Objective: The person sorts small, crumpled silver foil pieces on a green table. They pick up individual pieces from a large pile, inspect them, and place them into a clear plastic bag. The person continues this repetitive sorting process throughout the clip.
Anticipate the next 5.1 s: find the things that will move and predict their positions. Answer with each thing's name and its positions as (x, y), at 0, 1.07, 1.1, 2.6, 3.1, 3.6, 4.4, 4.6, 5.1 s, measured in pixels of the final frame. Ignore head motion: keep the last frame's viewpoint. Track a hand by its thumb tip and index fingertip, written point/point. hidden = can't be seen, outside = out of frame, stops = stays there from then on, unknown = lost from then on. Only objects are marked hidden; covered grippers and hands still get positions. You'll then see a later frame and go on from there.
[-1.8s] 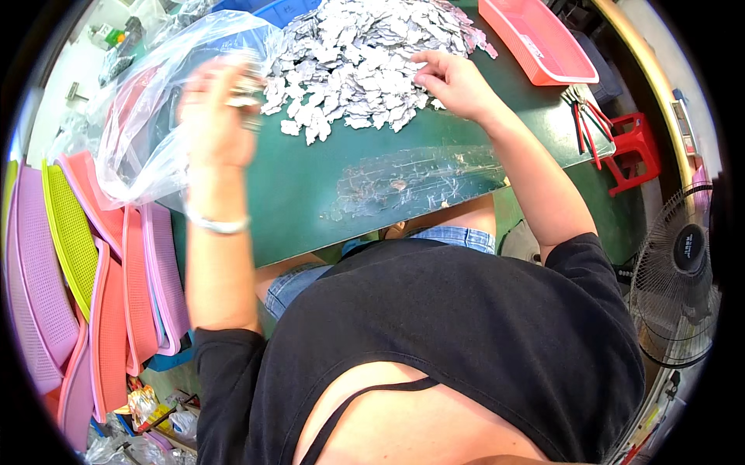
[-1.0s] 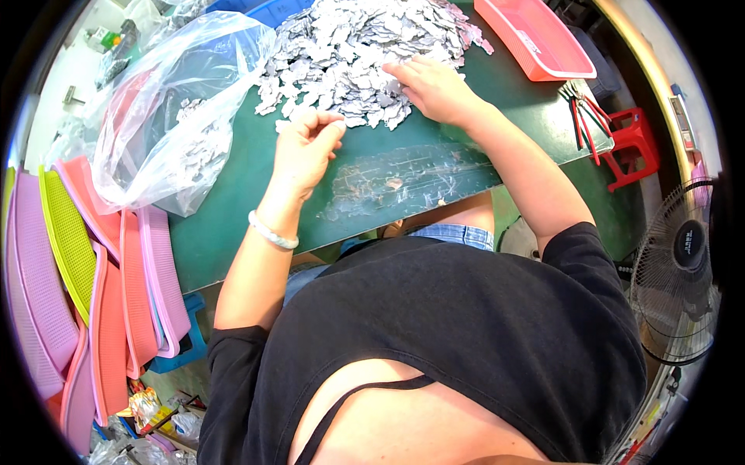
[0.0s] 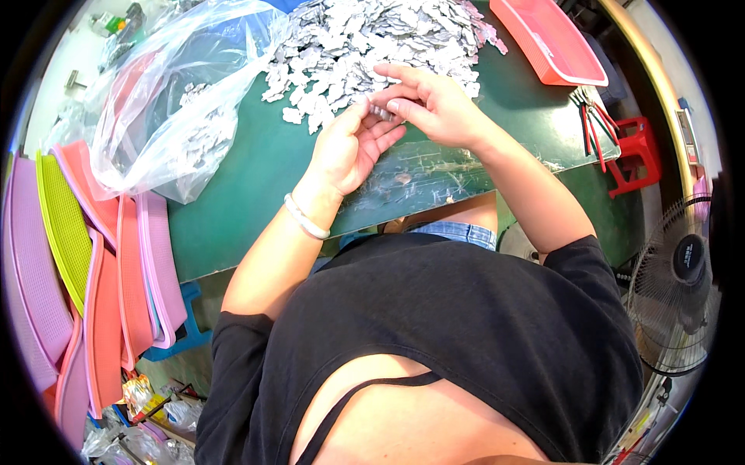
handful of silver foil pieces: (381, 112) (365, 135) (365, 135) (358, 128) (360, 131) (361, 132) (362, 136) (362, 146) (362, 148)
left hand: (362, 98)/(388, 95) (341, 100)/(375, 101) (344, 100)/(377, 102) (368, 141)/(342, 86) (370, 144)/(343, 87) (369, 145)/(343, 90) (351, 129)/(359, 125) (346, 131)/(356, 130) (360, 125)/(371, 126)
right hand: (394, 106)/(378, 76) (385, 130)/(364, 97) (380, 137)/(358, 103) (382, 129)/(368, 89) (385, 133)/(369, 90) (383, 132)/(368, 92) (375, 129)/(368, 97) (403, 95)/(396, 66) (407, 78)/(396, 51)

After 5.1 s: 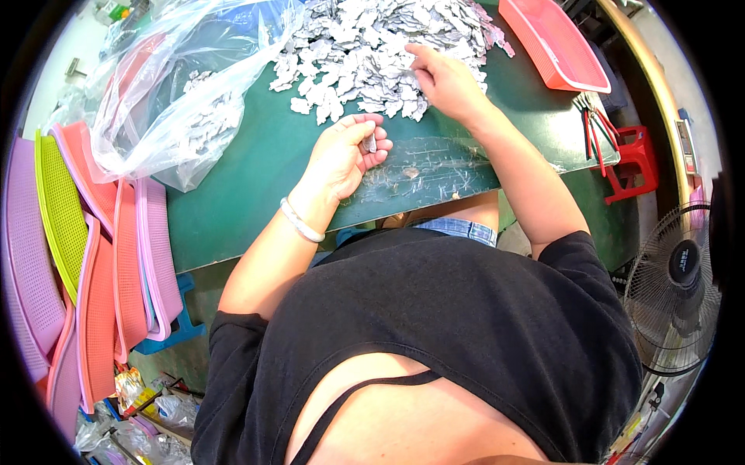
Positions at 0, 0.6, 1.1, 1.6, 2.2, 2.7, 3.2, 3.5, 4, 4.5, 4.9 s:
handful of silver foil pieces: (369, 142) (378, 128) (370, 140) (370, 137) (372, 132) (367, 137) (368, 137) (370, 140) (369, 142) (375, 141) (368, 141)
left hand: (368, 119)/(379, 121) (380, 122)/(376, 112) (372, 123)/(371, 118) (367, 111)/(376, 114) (371, 125)/(372, 113) (360, 105)/(377, 110) (363, 111)/(378, 111) (366, 115)/(380, 113) (372, 115)/(383, 113) (381, 127)/(386, 115) (372, 124)/(376, 111)
right hand: (416, 76)/(406, 48) (391, 88)/(386, 53) (391, 84)/(381, 51) (386, 94)/(371, 75) (394, 88)/(385, 58) (398, 90)/(380, 63) (421, 98)/(400, 64) (421, 97)/(398, 64) (417, 96)/(402, 63) (422, 109)/(397, 81) (420, 109)/(397, 86)

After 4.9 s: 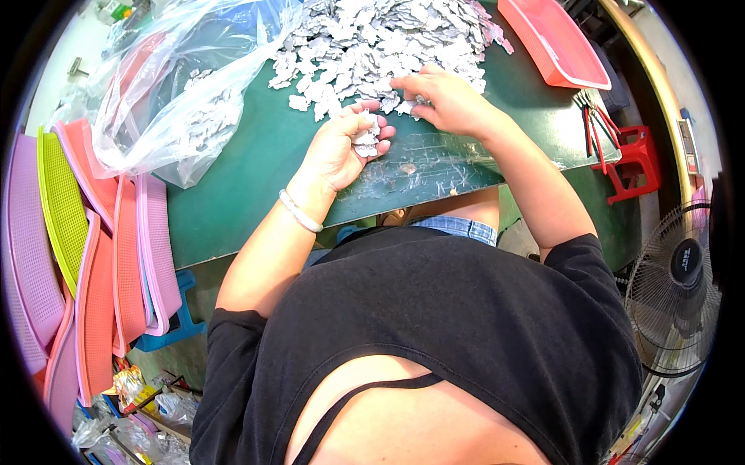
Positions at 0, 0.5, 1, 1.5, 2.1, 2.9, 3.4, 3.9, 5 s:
handful of silver foil pieces: (367, 137) (375, 142) (374, 150) (377, 154) (380, 148) (379, 139) stops
silver foil piece: hidden hidden (420, 109) (420, 109) (402, 120) hidden hidden hidden hidden
left hand: (371, 120)/(375, 107) (386, 116)/(384, 113) (380, 114)/(387, 111) (385, 113)/(393, 119) (387, 111)/(393, 112) (381, 101)/(390, 107) (383, 106)/(394, 109) (382, 103)/(394, 102) (384, 107)/(388, 106)
right hand: (419, 106)/(396, 82) (412, 108)/(394, 82) (447, 134)/(423, 102) (431, 111)/(421, 78) (417, 106)/(408, 84) (415, 85)/(400, 66) (435, 91)/(421, 61) (433, 80)/(426, 60) (430, 77)/(424, 57)

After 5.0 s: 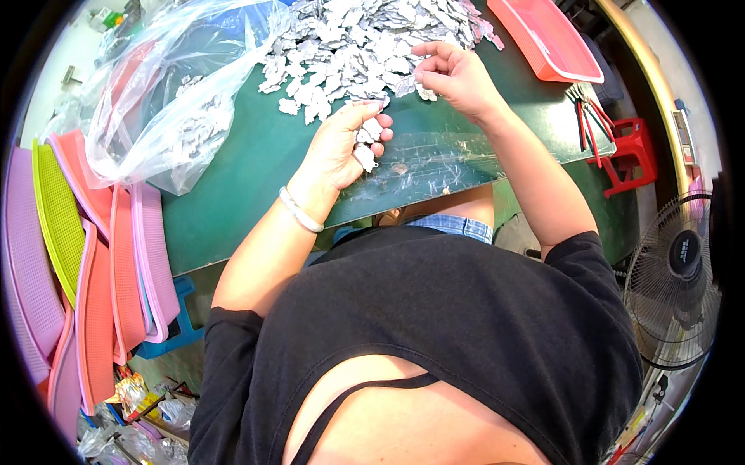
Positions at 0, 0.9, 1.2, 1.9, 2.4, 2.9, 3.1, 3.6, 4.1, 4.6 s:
handful of silver foil pieces: hidden hidden hidden hidden hidden hidden (362, 122) (342, 125) (355, 130) (341, 133)
silver foil piece: (426, 93) (425, 88) (417, 92) (379, 117) hidden hidden hidden hidden hidden hidden
left hand: (372, 108)/(377, 107) (360, 103)/(380, 100) (348, 96)/(379, 102) (369, 110)/(367, 111) (171, 40)/(160, 36) (321, 83)/(350, 97) (340, 94)/(376, 103) (345, 115)/(355, 100) (360, 103)/(363, 101) (342, 111)/(351, 112)
right hand: (419, 76)/(413, 55) (434, 95)/(421, 68) (428, 95)/(420, 75) (385, 120)/(374, 92) (400, 53)/(382, 26) (385, 73)/(362, 45) (378, 100)/(354, 70) (399, 87)/(385, 58) (390, 99)/(381, 74) (398, 88)/(383, 58)

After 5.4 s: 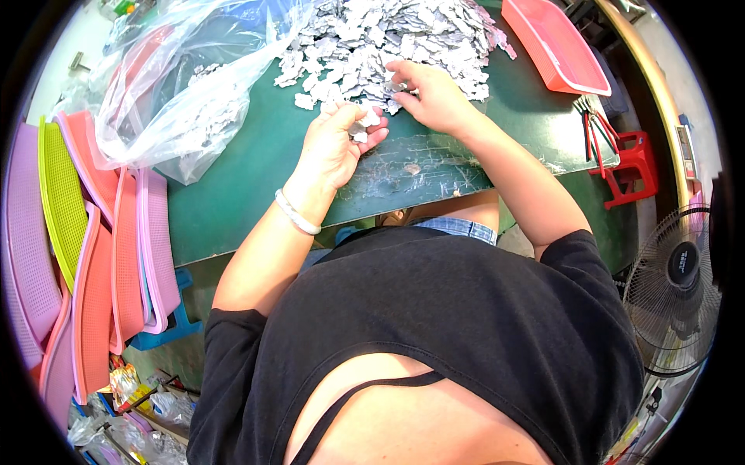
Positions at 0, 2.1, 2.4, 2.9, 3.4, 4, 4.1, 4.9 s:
handful of silver foil pieces: (363, 126) (356, 132) (354, 136) (365, 131) (361, 133) (347, 139) (347, 139) (339, 138)
left hand: (366, 107)/(364, 105) (356, 111)/(359, 105) (355, 112)/(360, 107) (361, 110)/(372, 103) (371, 115)/(366, 102) (352, 113)/(350, 110) (351, 114)/(349, 110) (338, 115)/(341, 107)
right hand: (400, 90)/(392, 64) (408, 110)/(384, 84) (410, 112)/(390, 86) (398, 98)/(383, 70) (407, 91)/(404, 71) (376, 93)/(371, 66) (376, 94)/(371, 67) (376, 107)/(367, 80)

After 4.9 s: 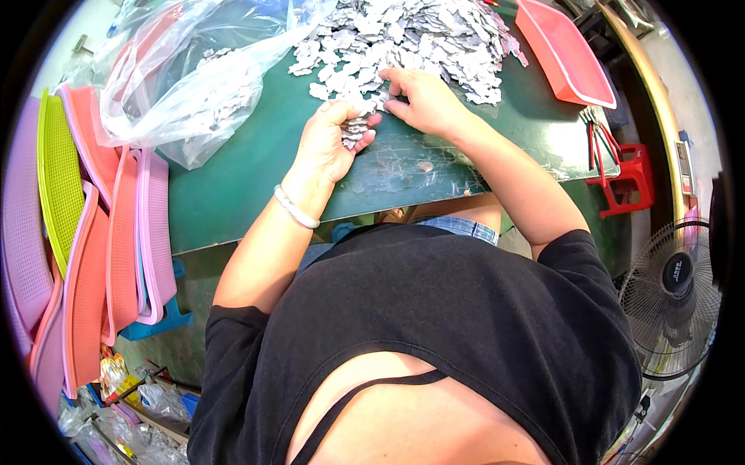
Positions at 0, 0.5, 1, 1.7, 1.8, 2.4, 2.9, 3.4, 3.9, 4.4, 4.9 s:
handful of silver foil pieces: (354, 130) (361, 128) (339, 133) (343, 131) (335, 132) (352, 129) (332, 131) (345, 121) (340, 127) (331, 123) (341, 129)
left hand: (355, 107)/(358, 99) (362, 101)/(363, 102) (339, 110)/(342, 101) (340, 104)/(345, 102) (332, 106)/(338, 102) (352, 99)/(350, 98) (331, 105)/(335, 94) (347, 89)/(344, 95) (341, 98)/(341, 99) (326, 105)/(332, 86) (337, 102)/(351, 100)
right hand: (391, 102)/(384, 75) (391, 93)/(384, 80) (392, 101)/(382, 79) (377, 77)/(358, 55) (377, 80)/(360, 62) (374, 82)/(360, 65) (375, 68)/(362, 51) (363, 78)/(349, 65) (374, 76)/(361, 55) (391, 88)/(368, 63) (377, 89)/(350, 61)

